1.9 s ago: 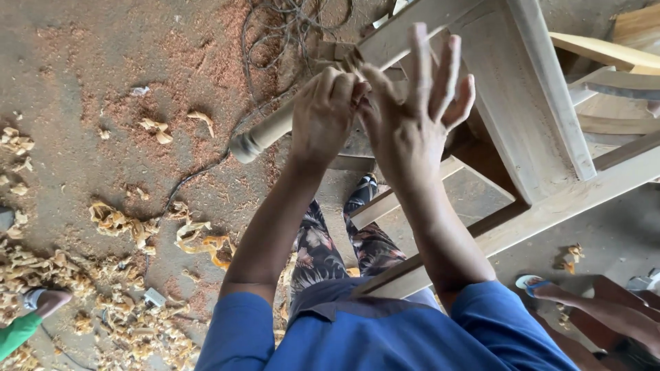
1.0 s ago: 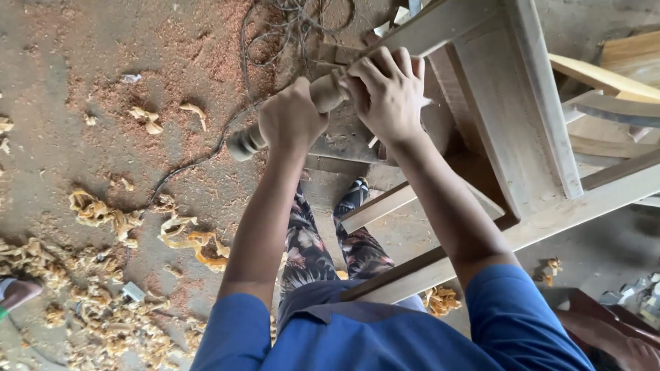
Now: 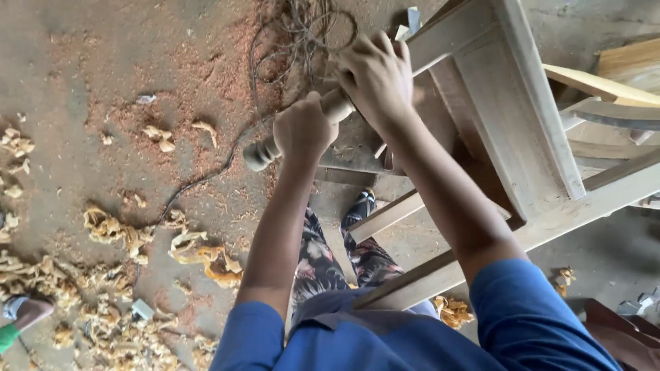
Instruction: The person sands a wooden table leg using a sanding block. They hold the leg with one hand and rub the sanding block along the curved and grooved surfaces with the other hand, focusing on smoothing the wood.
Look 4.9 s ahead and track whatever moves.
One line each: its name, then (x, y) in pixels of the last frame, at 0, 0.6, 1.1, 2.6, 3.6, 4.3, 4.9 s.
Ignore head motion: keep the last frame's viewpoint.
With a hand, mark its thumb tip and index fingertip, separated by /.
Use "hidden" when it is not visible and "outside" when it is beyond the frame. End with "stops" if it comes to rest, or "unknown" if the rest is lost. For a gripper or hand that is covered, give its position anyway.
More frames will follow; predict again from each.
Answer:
folded reddish-brown sandpaper: (369, 76) (388, 94) (372, 75) (364, 96) (397, 145) (379, 107) (362, 149)
left hand: (319, 120)/(315, 118) (323, 122)/(320, 117) (322, 118)/(318, 117) (323, 113)/(319, 120) (346, 114)/(344, 111) (322, 128)/(314, 117) (363, 144)/(358, 81)
right hand: (339, 73)/(352, 76) (347, 74)/(354, 79) (331, 61)/(345, 60) (334, 74)/(347, 76) (397, 110)/(407, 115) (354, 85)/(362, 86) (368, 110)/(373, 112)

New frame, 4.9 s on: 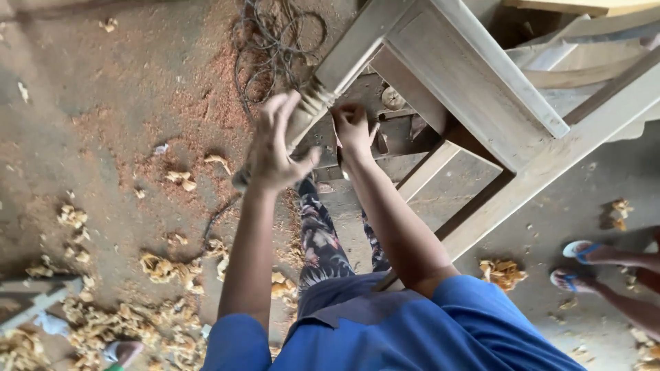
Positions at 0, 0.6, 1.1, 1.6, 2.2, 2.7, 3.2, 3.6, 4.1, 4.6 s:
folded reddish-brown sandpaper: (341, 144) (336, 154) (336, 136) (318, 124) (330, 115) (339, 131) (347, 144) (318, 135) (312, 111) (325, 133)
left hand: (322, 147)/(298, 94) (334, 136)/(332, 125) (316, 121)/(303, 81) (319, 143)/(312, 93) (318, 144)/(311, 96) (316, 138)/(304, 92) (318, 119)/(324, 113) (299, 155)/(299, 147) (297, 152)/(295, 151) (305, 147)/(295, 130)
right hand: (335, 107)/(342, 107) (343, 195)/(341, 114) (326, 124)/(326, 115) (312, 117)/(321, 104) (323, 115)/(318, 111) (330, 125)/(331, 116) (355, 127)/(359, 121) (309, 128)/(306, 124) (301, 112)/(296, 110) (320, 126)/(315, 120)

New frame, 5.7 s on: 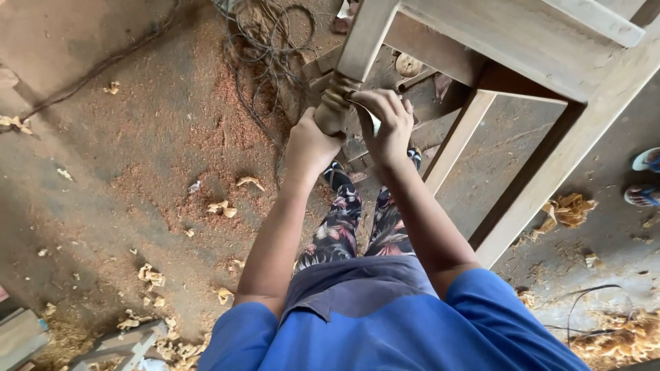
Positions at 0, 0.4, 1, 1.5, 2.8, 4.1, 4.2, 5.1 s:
folded reddish-brown sandpaper: (367, 115) (328, 79) (345, 86) (329, 83) (331, 89) (314, 75) (339, 98) (353, 104)
left hand: (340, 136)/(328, 122) (343, 118)/(328, 112) (339, 126)/(328, 119) (340, 126)/(329, 115) (330, 129)/(330, 123) stops
right hand: (355, 102)/(357, 88) (326, 73)/(330, 73) (320, 87)/(322, 79) (330, 81)/(326, 80) (323, 84)/(322, 79) (319, 71)/(322, 73) (339, 93)/(335, 92) (340, 95)/(334, 89)

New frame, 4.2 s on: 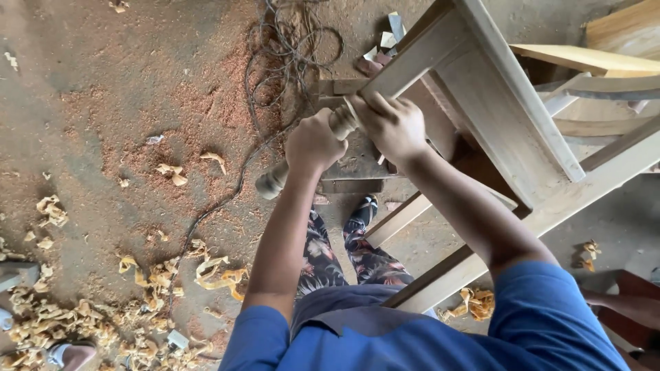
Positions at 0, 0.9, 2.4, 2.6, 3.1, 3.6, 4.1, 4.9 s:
folded reddish-brown sandpaper: (356, 111) (367, 121) (362, 140) (380, 144) (391, 154) (379, 113) (331, 97) (355, 122)
left hand: (341, 140)/(335, 126) (336, 138)/(334, 128) (363, 129)/(352, 123) (385, 150)/(363, 130) (393, 150)/(395, 147) (364, 111)/(364, 106) (348, 127)/(335, 125) (343, 134)/(335, 128)
right hand: (359, 107)/(355, 105) (359, 108)/(356, 102) (389, 110)/(377, 124) (413, 122)/(398, 137) (392, 148)/(402, 128) (371, 124)/(378, 116) (345, 106)/(344, 96) (365, 119)/(360, 111)

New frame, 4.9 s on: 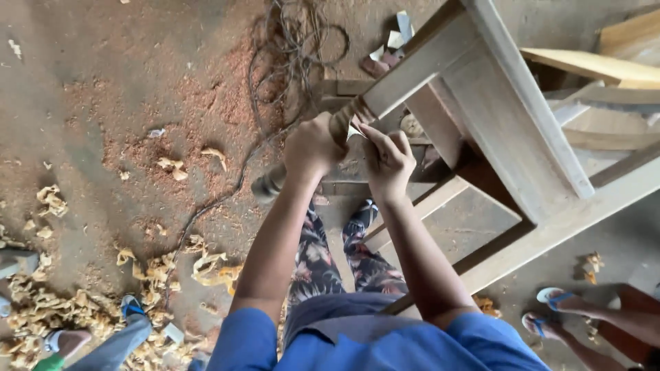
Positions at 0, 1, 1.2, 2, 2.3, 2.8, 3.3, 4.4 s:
folded reddish-brown sandpaper: (356, 130) (332, 105) (327, 95) (349, 127) (329, 104) (351, 108) (365, 139) (366, 122)
right hand: (366, 127)/(361, 119) (342, 112)/(342, 110) (335, 99)/(334, 93) (358, 132)/(351, 126) (348, 118)/(343, 112) (357, 120)/(358, 109) (372, 137)/(368, 130) (368, 121)/(364, 115)

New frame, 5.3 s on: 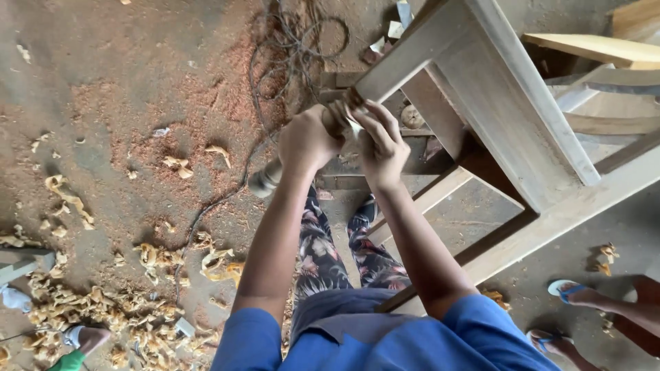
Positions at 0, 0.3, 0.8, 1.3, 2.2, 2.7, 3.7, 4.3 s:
folded reddish-brown sandpaper: (353, 124) (350, 113) (340, 120) (406, 138) (370, 122) (349, 121) (322, 84) (325, 89)
left hand: (341, 138)/(331, 125) (339, 135)/(330, 124) (338, 130)/(332, 123) (349, 123)/(341, 107) (337, 149)/(302, 138) (315, 144)/(312, 155) (321, 148)/(303, 146) (320, 146)/(304, 141)
right hand: (359, 117)/(351, 108) (363, 113)/(351, 101) (358, 121)/(338, 115) (407, 140)/(403, 127) (370, 124)/(369, 111) (345, 117)/(343, 99) (332, 84)/(306, 58) (331, 87)/(311, 67)

